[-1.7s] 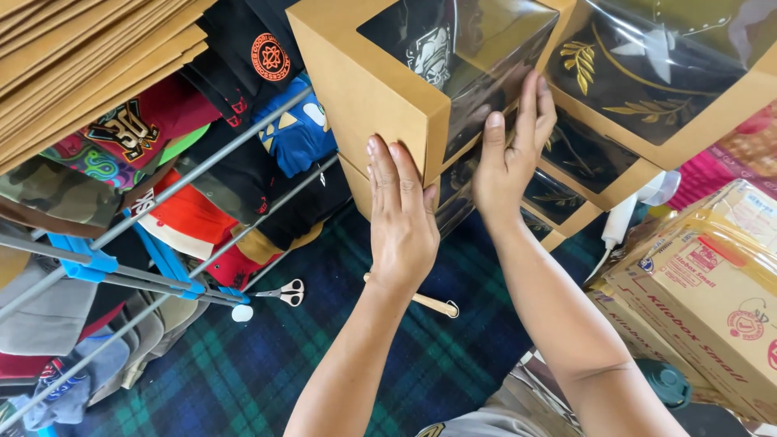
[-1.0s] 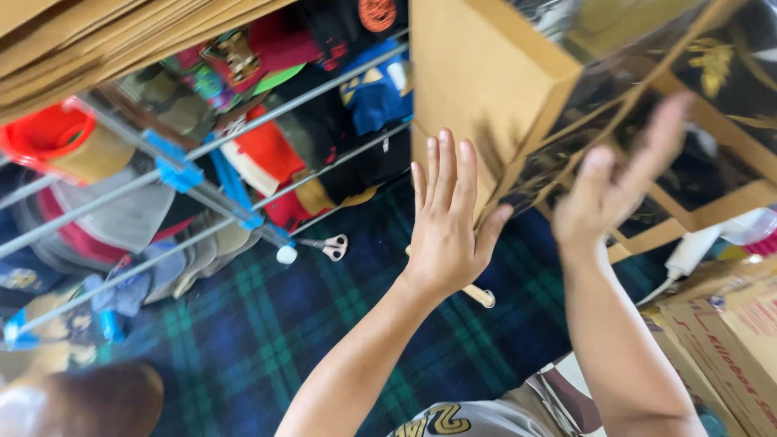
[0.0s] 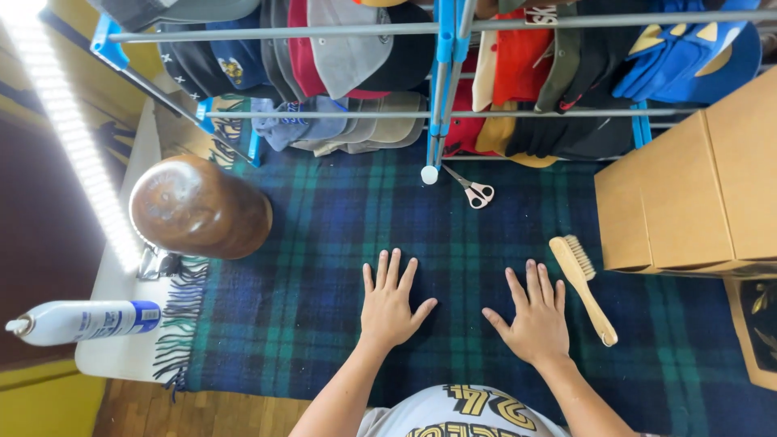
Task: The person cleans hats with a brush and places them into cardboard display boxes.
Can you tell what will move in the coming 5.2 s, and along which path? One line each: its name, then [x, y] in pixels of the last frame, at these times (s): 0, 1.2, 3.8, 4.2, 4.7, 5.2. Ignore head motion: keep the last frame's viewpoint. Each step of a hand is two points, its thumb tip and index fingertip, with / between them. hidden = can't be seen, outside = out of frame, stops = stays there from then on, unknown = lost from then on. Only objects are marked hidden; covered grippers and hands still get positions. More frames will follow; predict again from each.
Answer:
brown baseball cap: [425, 7] [425, 7] [491, 6] [542, 76] [461, 243] [466, 254]
left hand: [436, 298]/[415, 258] [451, 266]/[445, 242] [508, 65]/[486, 94] [532, 170]/[522, 198] [413, 204]/[403, 198] [418, 227]/[412, 218]
right hand: [486, 310]/[508, 269] [490, 310]/[513, 270] outside outside [605, 64]/[581, 32] [509, 269]/[532, 241]

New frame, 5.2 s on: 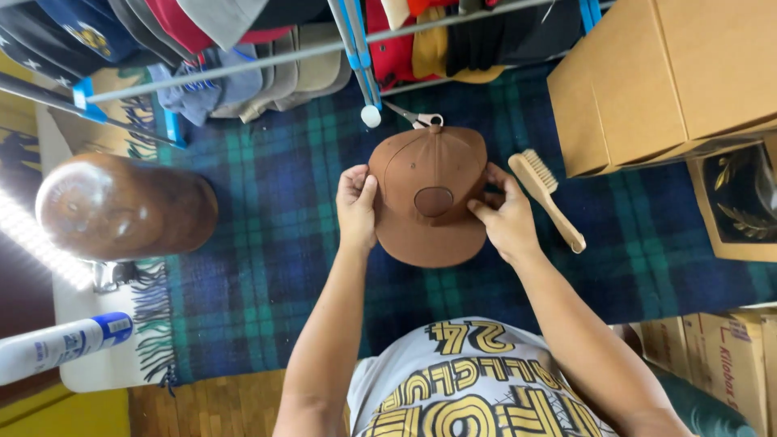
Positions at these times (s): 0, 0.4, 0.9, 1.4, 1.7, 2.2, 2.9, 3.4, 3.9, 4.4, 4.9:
brown baseball cap: [429, 194] [429, 190] [430, 191] [433, 167] [424, 174] [410, 173] [434, 191] [413, 186] [402, 181] [402, 178] [400, 203]
wooden hat brush: [546, 199] [546, 199] [540, 187] [503, 207] [490, 209] [451, 262] [429, 237] [409, 235] [395, 234] [422, 288] [484, 194]
left hand: [371, 178]/[363, 169] [387, 225]/[376, 208] [395, 235]/[371, 231] [414, 217]/[410, 196] [426, 242]/[426, 205] [421, 253]/[417, 220] [432, 269]/[439, 217] [415, 278]/[405, 218] [340, 251]/[390, 201] [308, 232]/[354, 194] [313, 231]/[354, 198]
right hand: [469, 202]/[490, 166] [462, 218]/[471, 192] [543, 209]/[560, 174] [505, 221]/[504, 198] [496, 228]/[497, 210] [467, 270]/[455, 251] [450, 252]/[437, 233] [428, 242]/[407, 215] [418, 252]/[400, 229] [447, 291]/[428, 278] [504, 227]/[508, 195]

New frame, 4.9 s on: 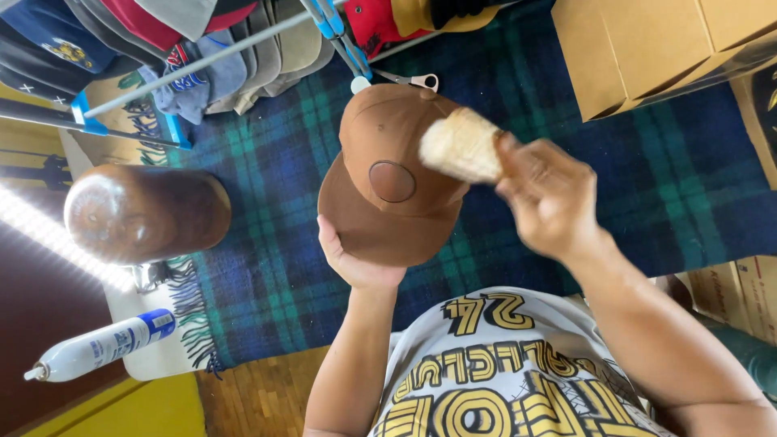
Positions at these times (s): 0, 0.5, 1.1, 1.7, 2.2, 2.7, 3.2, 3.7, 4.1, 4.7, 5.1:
brown baseball cap: [391, 172] [388, 160] [383, 178] [395, 174] [334, 192] [338, 211] [378, 202] [441, 148] [409, 118] [404, 153] [399, 150]
wooden hat brush: [471, 151] [394, 174] [467, 133] [455, 202] [494, 183] [521, 144] [515, 162] stops
small white price sticker: hidden hidden hidden hidden hidden [401, 181] hidden hidden hidden [421, 186] [420, 187]
left hand: [304, 213]/[342, 174] [397, 247]/[374, 186] [316, 229]/[341, 184] [318, 224]/[349, 186] [340, 183]/[384, 160] [360, 185]/[423, 183] [389, 186]/[439, 187] [379, 186]/[382, 191] [426, 196]/[410, 206] [415, 180]/[407, 165] [409, 171]/[406, 173]
right hand: [497, 184]/[497, 148] [437, 188]/[406, 157] [508, 150]/[496, 114] [493, 197]/[479, 185] [521, 208]/[518, 172] [537, 173]/[537, 144] [430, 196]/[435, 168] [521, 174]/[498, 151] [408, 230]/[422, 167] [434, 204]/[424, 178] [432, 204]/[423, 178]

